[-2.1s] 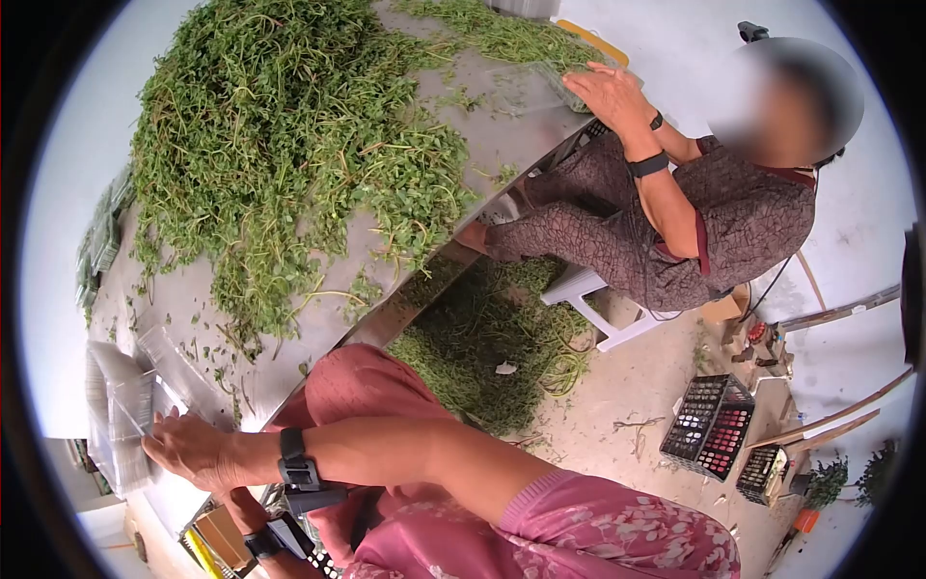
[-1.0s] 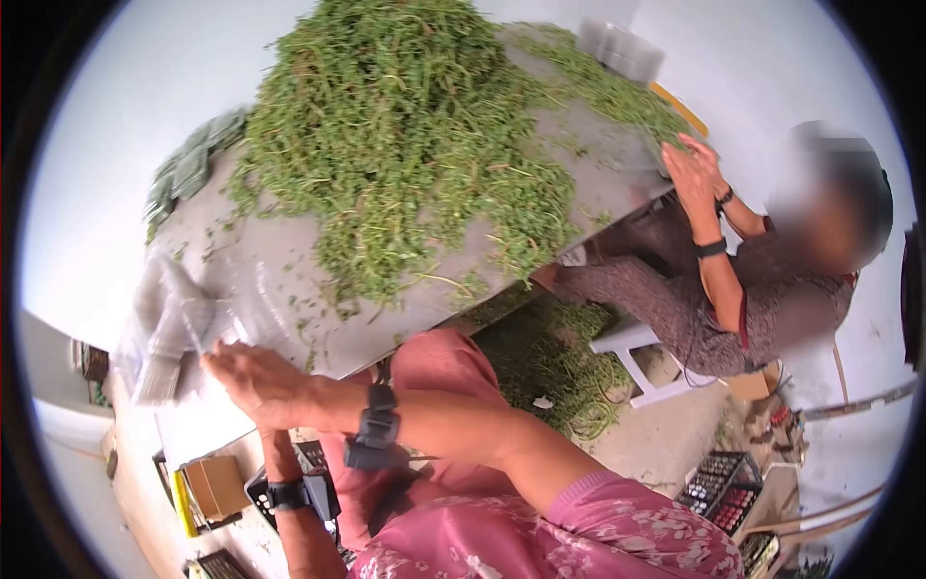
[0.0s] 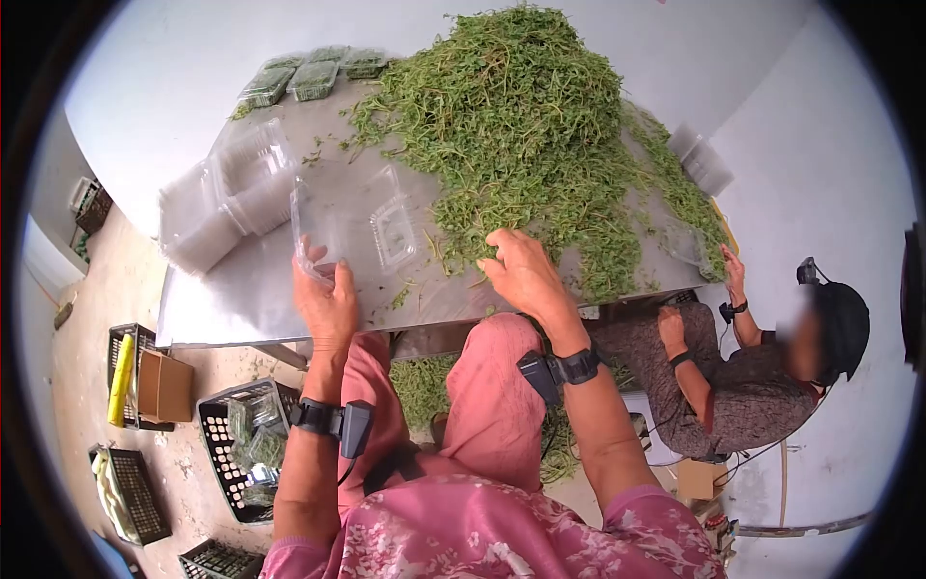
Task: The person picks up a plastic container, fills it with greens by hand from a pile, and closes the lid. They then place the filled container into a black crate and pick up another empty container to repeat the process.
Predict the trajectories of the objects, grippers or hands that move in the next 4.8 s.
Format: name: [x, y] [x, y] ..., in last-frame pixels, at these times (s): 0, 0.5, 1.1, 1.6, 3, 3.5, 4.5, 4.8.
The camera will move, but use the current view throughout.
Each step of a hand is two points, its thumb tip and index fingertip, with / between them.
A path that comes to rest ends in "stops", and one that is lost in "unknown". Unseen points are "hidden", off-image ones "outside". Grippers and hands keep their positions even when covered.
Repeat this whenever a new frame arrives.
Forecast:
clear plastic clamshell container: [354, 227] [352, 239] [339, 244] stops
left hand: [340, 265]/[305, 237] [329, 255]/[298, 241] [318, 261]/[286, 245] stops
right hand: [487, 260]/[495, 243] [443, 258]/[448, 239] [459, 210]/[457, 190] [412, 307]/[393, 290] [433, 237]/[441, 234] [436, 207]/[440, 215] [465, 175]/[468, 179] [424, 170]/[434, 178]

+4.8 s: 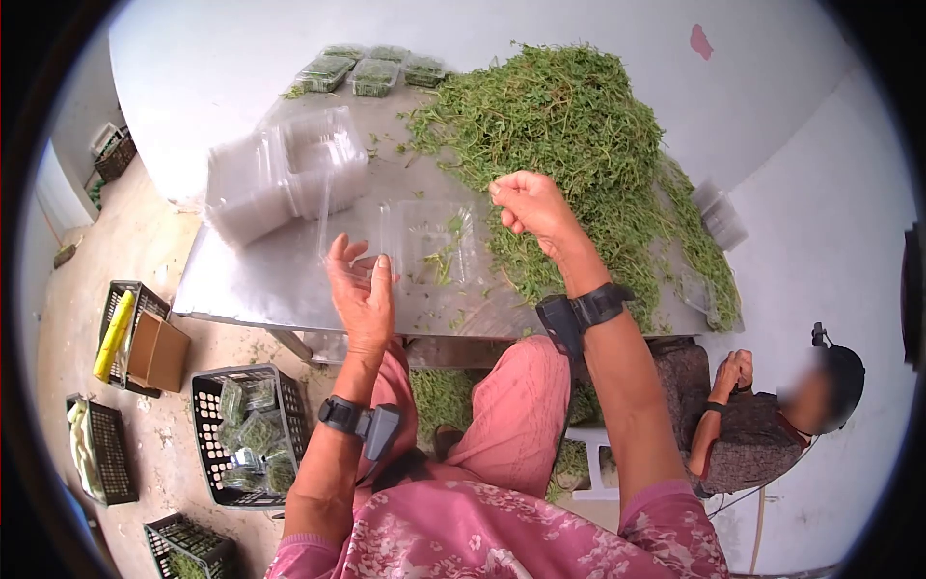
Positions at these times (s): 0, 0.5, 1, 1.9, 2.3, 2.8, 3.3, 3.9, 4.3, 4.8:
right hand: [494, 192]/[500, 201] [514, 232]/[522, 229] [496, 196]/[502, 203] [564, 255]/[544, 227] [568, 247]/[558, 231] [557, 229]/[561, 220] [469, 235]/[476, 220] [469, 237]/[471, 227] [530, 273]/[538, 276] [538, 248]/[539, 250]

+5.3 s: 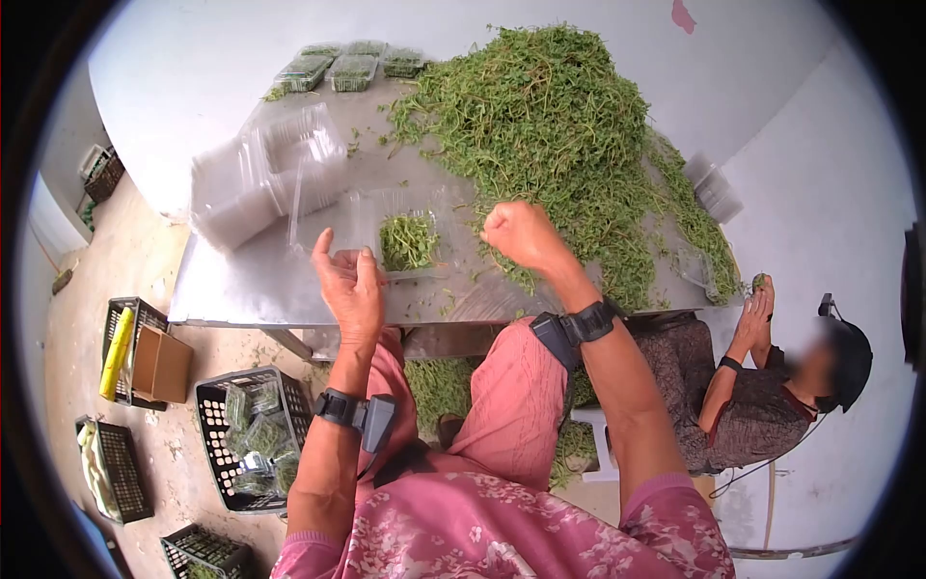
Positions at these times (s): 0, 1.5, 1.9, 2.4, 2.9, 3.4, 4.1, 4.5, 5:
clear plastic clamshell container: [373, 227] [347, 218] [350, 218] [363, 222] [372, 225] [374, 229] [384, 232] stops
small bunch of green sprigs: [408, 240] [388, 217] [392, 220] [401, 234] [408, 240] [406, 248] [420, 248] [413, 248] [427, 244]
left hand: [365, 252]/[329, 230] [349, 247]/[317, 236] [353, 247]/[320, 235] [367, 249]/[333, 230] [374, 252]/[341, 229] [379, 258]/[349, 231] [380, 260]/[355, 234] stops
right hand: [484, 236]/[492, 234] [448, 253]/[452, 250] [460, 258]/[463, 257] [499, 232]/[502, 229] [485, 200]/[486, 206] [415, 240]/[423, 225] [453, 274]/[459, 270] [445, 264]/[442, 263] [522, 215]/[538, 218]

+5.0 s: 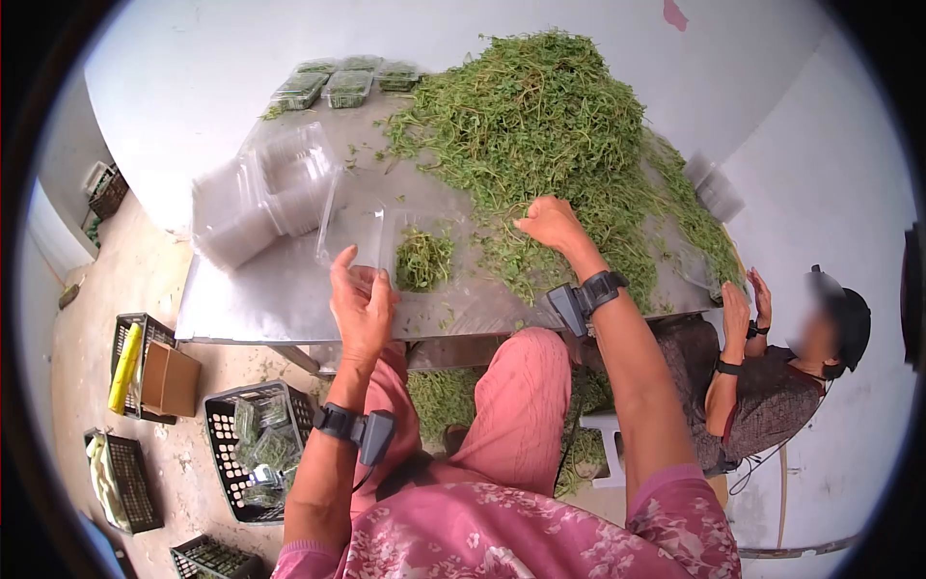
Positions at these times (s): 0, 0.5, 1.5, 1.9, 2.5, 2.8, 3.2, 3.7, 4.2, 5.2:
right hand: [519, 225]/[535, 227] [527, 230]/[531, 227] [534, 213]/[531, 206] [500, 190]/[502, 187] [426, 258]/[420, 247] [446, 245]/[442, 237] [566, 265]/[574, 262] [550, 281]/[556, 282] [514, 262]/[525, 265] [495, 219]/[495, 214]

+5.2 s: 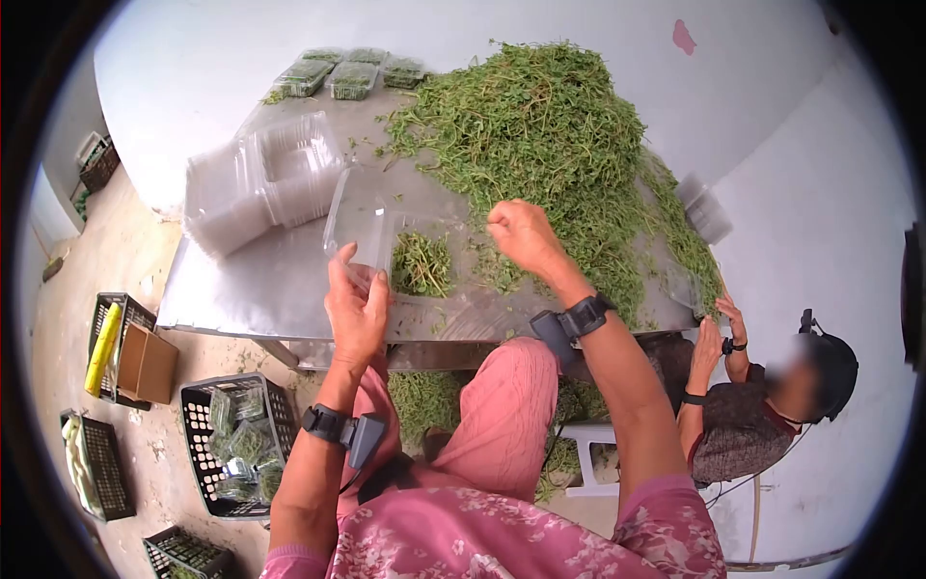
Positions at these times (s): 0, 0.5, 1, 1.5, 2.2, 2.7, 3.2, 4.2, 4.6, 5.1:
right hand: [494, 228]/[494, 223] [540, 238]/[540, 216] [552, 214]/[551, 202] [549, 199]/[548, 187] [467, 258]/[461, 248] [429, 287]/[425, 282] [469, 247]/[463, 240] [420, 249]/[426, 247] [440, 237]/[444, 228] [440, 255]/[440, 247]

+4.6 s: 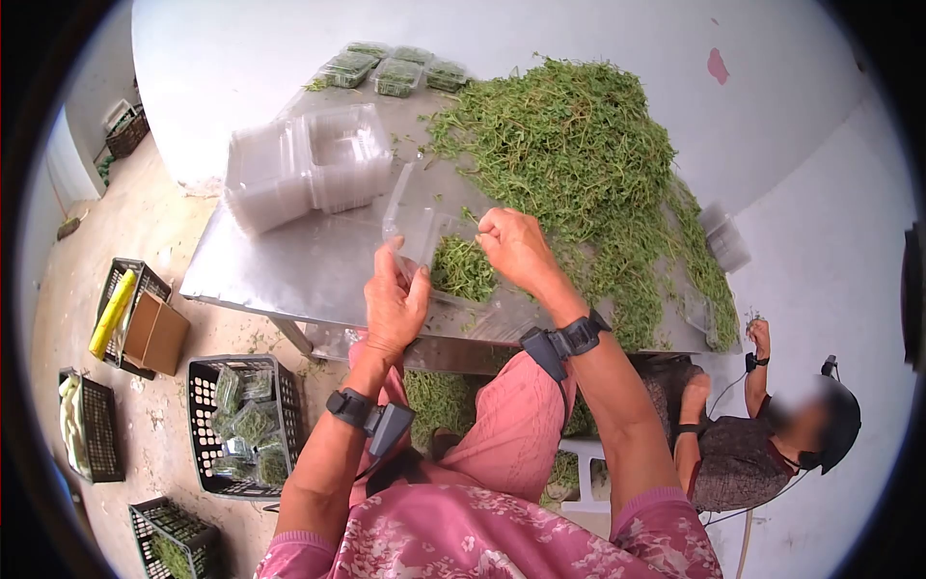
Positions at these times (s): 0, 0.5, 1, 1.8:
right hand: [479, 239]/[483, 232] [477, 257]/[477, 249] [464, 267]/[463, 264] [514, 204]/[527, 179]

